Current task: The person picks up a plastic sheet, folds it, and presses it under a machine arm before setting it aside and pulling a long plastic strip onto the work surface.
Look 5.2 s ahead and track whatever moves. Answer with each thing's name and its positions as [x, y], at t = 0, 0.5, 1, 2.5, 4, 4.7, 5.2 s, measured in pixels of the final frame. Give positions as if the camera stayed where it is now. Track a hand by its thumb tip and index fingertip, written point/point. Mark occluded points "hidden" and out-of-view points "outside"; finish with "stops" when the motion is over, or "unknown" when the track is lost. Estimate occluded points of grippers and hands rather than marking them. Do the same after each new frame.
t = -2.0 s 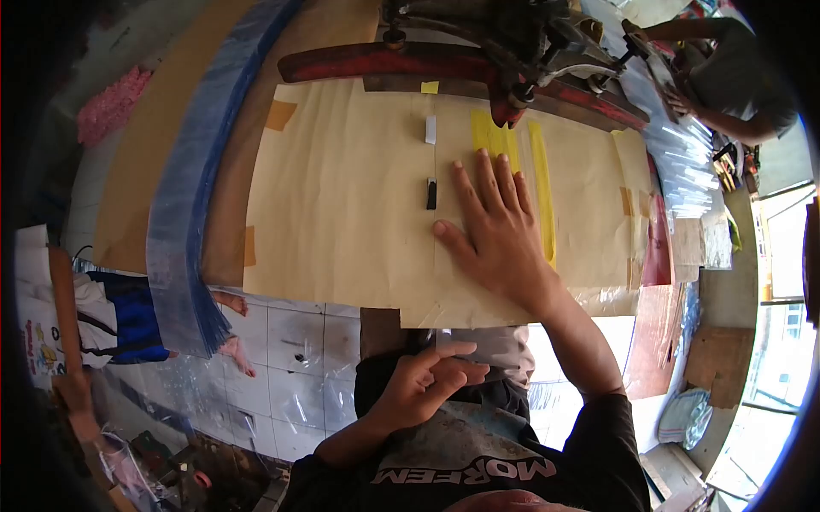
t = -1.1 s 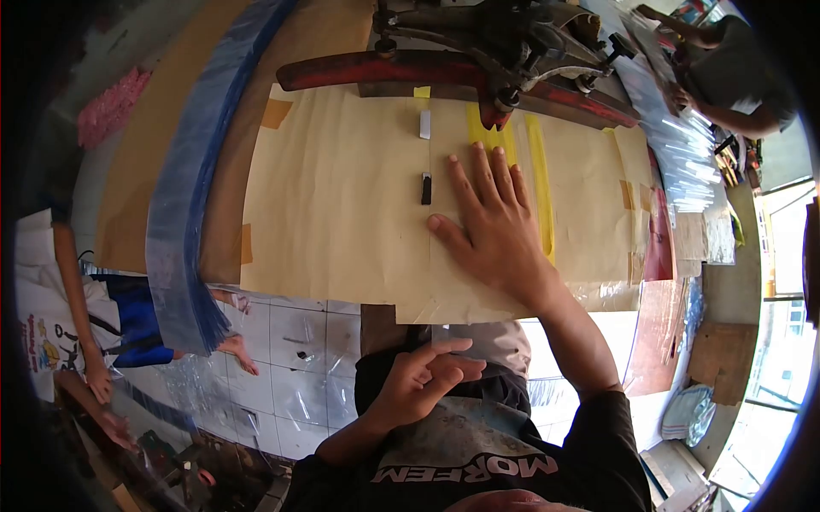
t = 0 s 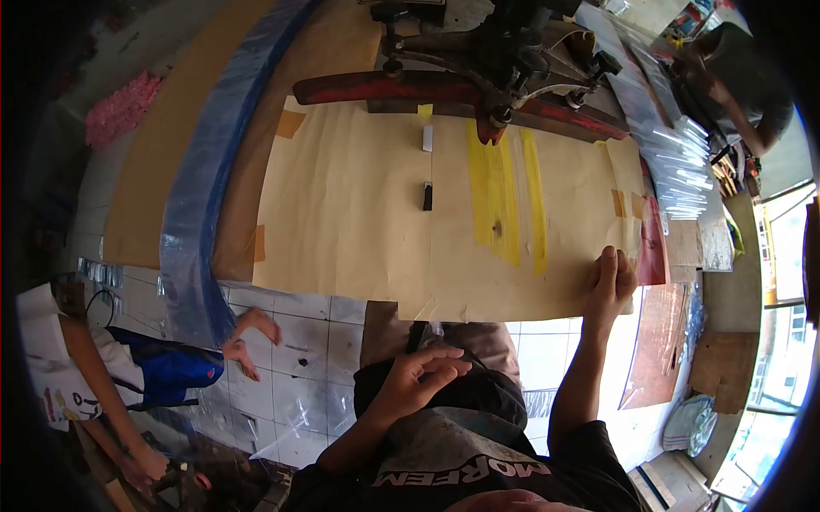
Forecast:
clear plastic sheet: [477, 262] [477, 268] [477, 274] [508, 255] [582, 301] [369, 296] [269, 202]
right hand: [612, 241]/[602, 276] [613, 243]/[601, 277] [562, 330]/[554, 343] [563, 163]/[540, 149] [741, 163]/[734, 143] unknown

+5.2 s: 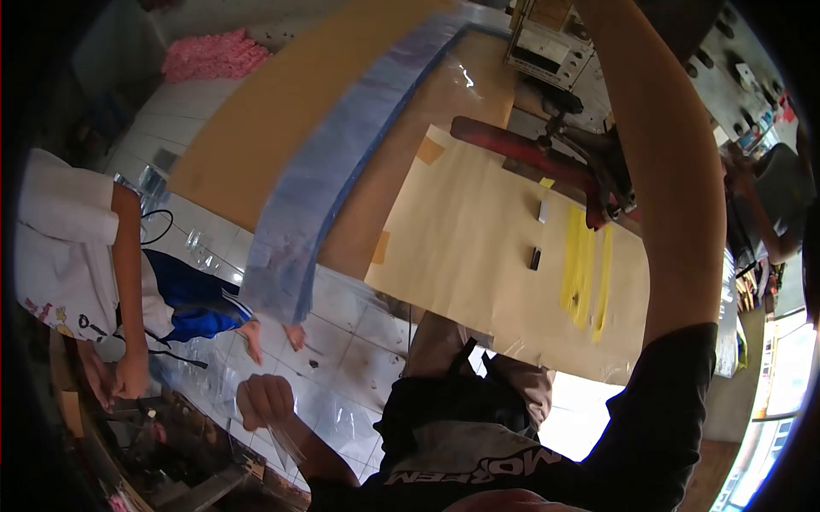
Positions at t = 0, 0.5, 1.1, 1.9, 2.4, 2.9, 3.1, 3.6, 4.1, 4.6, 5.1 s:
clear plastic sheet: [443, 214] [382, 166] [377, 193] [397, 163] [413, 160] [407, 152] [405, 143] [392, 167] stops

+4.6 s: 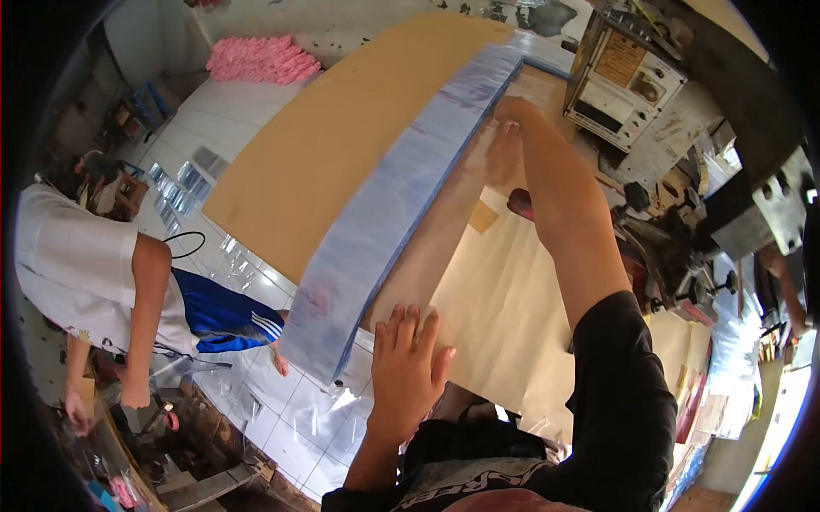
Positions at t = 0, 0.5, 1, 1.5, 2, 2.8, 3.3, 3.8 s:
left hand: [448, 348]/[434, 311] [446, 351]/[433, 317] [442, 373]/[431, 349] [311, 385]/[301, 371] [315, 384]/[309, 369] [305, 398]/[296, 377] [310, 387]/[297, 370] [291, 358]/[262, 342]
right hand: [494, 118]/[501, 112] [486, 86]/[503, 75] [326, 302]/[305, 273] [332, 376]/[316, 366] [333, 380]/[319, 365] [321, 382]/[314, 370] [303, 365]/[303, 359] [306, 362]/[309, 350]

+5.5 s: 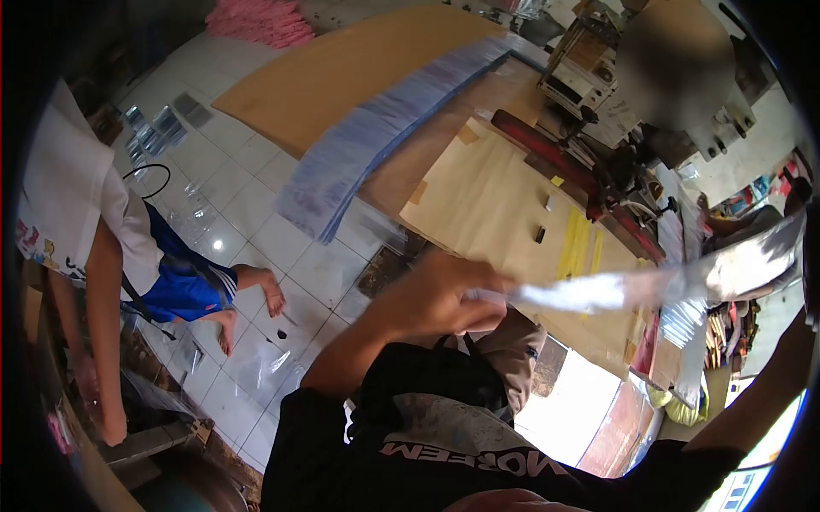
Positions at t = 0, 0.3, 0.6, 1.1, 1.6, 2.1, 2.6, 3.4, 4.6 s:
long clear plastic strip: hidden [651, 252] [658, 283] [595, 285] [521, 300] [516, 304] [550, 288] [554, 289] [546, 292]

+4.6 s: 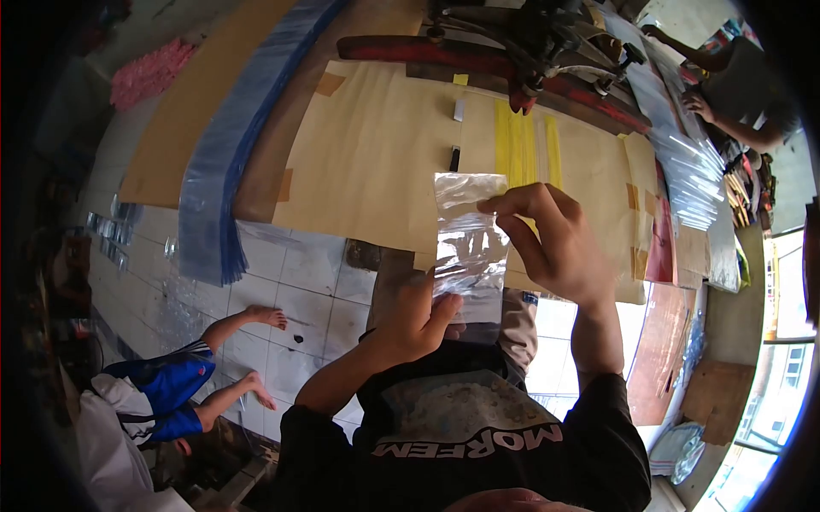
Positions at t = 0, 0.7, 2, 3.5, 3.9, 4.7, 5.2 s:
long clear plastic strip: [469, 246] [458, 264] [523, 299] [387, 416] [374, 411] [554, 274] [431, 311]
left hand: [455, 295]/[458, 262] [447, 307]/[458, 299] [488, 355]/[488, 333] [300, 473]/[332, 484] [301, 472]/[336, 483] [450, 408]/[484, 355] [456, 416]/[502, 402]
right hand: [499, 229]/[504, 207] [539, 351]/[534, 273] [598, 281]/[592, 271] [466, 361]/[459, 380] [493, 342]/[455, 362] [582, 281]/[588, 224] [468, 309]/[468, 257]

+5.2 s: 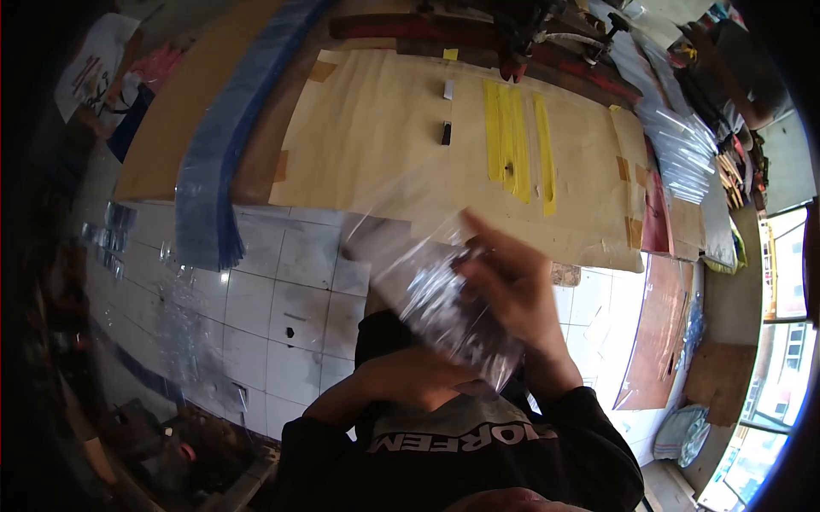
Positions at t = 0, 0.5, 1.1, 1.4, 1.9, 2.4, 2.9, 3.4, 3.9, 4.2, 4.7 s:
long clear plastic strip: [429, 275] [400, 299] [499, 219] [503, 229] [506, 216] [508, 207] [508, 207] [507, 212] [502, 218] [501, 219] [503, 239]
left hand: [461, 389]/[507, 369] [461, 391]/[498, 358] [455, 363]/[482, 315] [462, 359]/[490, 308] [461, 351]/[488, 293] [464, 337]/[494, 278] [460, 334]/[491, 282] [461, 333]/[493, 283] [464, 335]/[493, 284] [464, 335]/[493, 284] [448, 351]/[472, 339]
right hand: [466, 269]/[464, 217] [436, 293]/[420, 252] [533, 196]/[551, 161] [537, 180]/[567, 140] [536, 174]/[560, 141] [542, 171]/[570, 145] [540, 168]/[564, 154] [540, 171]/[559, 156] [537, 173]/[547, 155] [539, 175]/[541, 154] [644, 201]/[645, 194]

